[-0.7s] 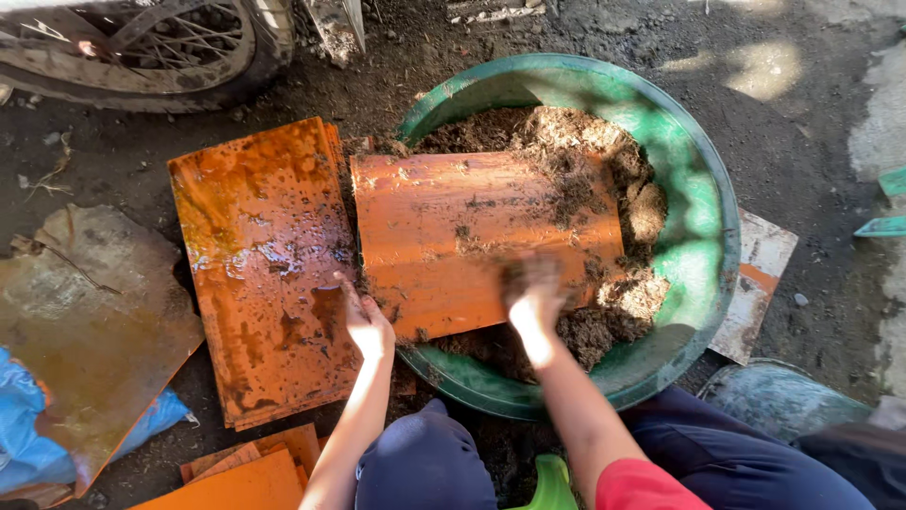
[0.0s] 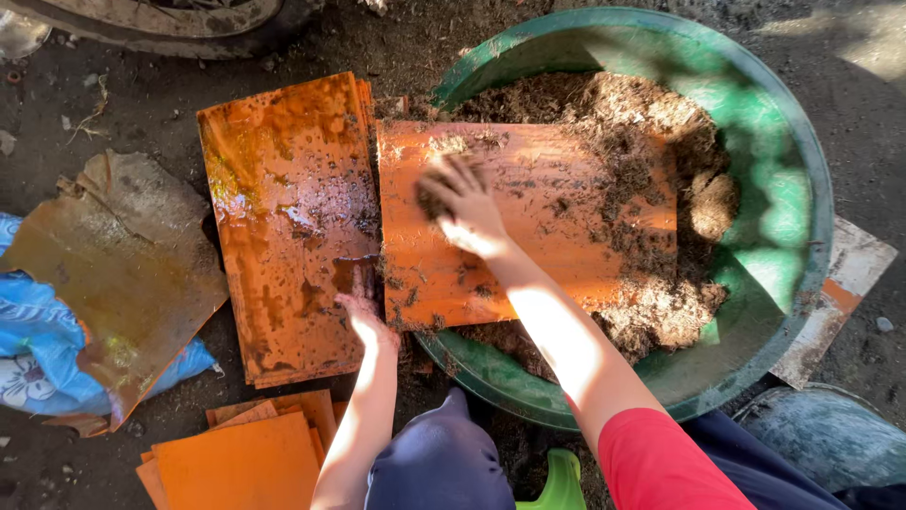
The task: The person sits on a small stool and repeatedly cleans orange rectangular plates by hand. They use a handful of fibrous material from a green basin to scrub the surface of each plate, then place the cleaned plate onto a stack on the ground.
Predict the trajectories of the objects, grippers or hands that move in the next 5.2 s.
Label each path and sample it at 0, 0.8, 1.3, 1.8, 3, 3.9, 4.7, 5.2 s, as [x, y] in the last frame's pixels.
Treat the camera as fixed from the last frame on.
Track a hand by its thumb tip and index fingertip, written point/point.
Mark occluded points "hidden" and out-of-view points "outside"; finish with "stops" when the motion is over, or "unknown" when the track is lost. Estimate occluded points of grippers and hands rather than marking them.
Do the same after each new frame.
orange rectangular plate: [524, 224] [521, 222] [500, 223] [497, 234] [497, 226] [487, 216] [561, 29] [864, 21]
handful of brown fiber: [439, 194] [550, 275] [479, 231] [580, 220] [664, 241] [652, 274] hidden hidden
left hand: [336, 300]/[346, 278] [325, 296]/[342, 267] [386, 268]/[375, 262] [392, 268]/[371, 260] [396, 262]/[373, 253] [381, 250]/[367, 242] outside outside
right hand: [429, 208]/[423, 178] [543, 285]/[537, 270] [459, 245]/[451, 219] [565, 223]/[565, 213] [653, 235]/[671, 215] [628, 266]/[649, 239] [626, 301]/[655, 276] [618, 306]/[636, 269]

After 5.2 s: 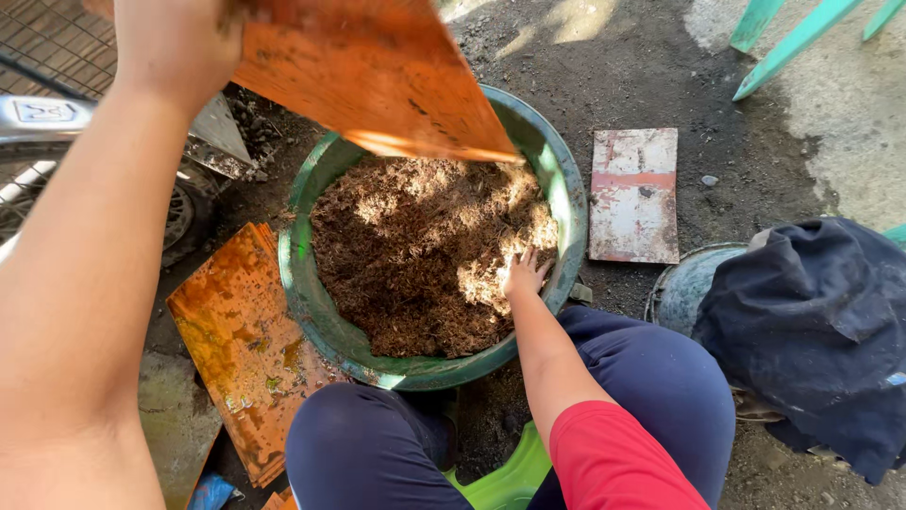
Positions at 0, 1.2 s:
orange rectangular plate: [361, 64] [384, 272]
left hand: [224, 31]/[226, 38] [272, 333]/[290, 335]
right hand: [516, 279]/[515, 246] [499, 308]/[492, 283]

